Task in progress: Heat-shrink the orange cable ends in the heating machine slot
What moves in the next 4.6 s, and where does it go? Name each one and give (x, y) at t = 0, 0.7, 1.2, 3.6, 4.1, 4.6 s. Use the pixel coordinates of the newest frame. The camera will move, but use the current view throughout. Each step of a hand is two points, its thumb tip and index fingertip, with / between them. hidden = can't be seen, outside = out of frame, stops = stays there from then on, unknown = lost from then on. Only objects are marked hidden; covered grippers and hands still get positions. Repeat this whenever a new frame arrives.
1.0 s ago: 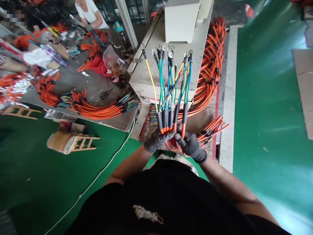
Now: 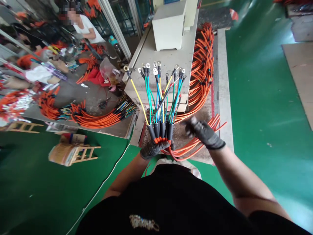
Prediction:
bundle of orange cables with black sleeves: (161, 134) (162, 135) (165, 137) (165, 140) (166, 139) (166, 136)
left hand: (171, 145)/(171, 142) (173, 147)/(176, 134) (175, 149)/(179, 147) (175, 152)/(175, 151) (176, 152)/(175, 150) (175, 146)/(174, 145)
right hand: (188, 120)/(181, 129) (176, 108)/(178, 115) (182, 91)/(177, 99) (166, 103)/(169, 109) (166, 104)/(167, 108) (193, 103)/(184, 104)

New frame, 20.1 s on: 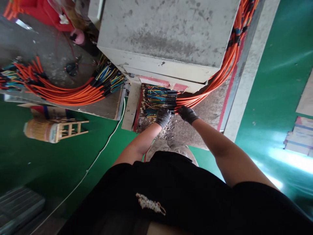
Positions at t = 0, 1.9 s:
bundle of orange cables with black sleeves: (176, 107) (165, 108)
left hand: (169, 115)/(168, 115) (95, 97)/(92, 89)
right hand: (179, 112)/(178, 112) (145, 137)/(147, 139)

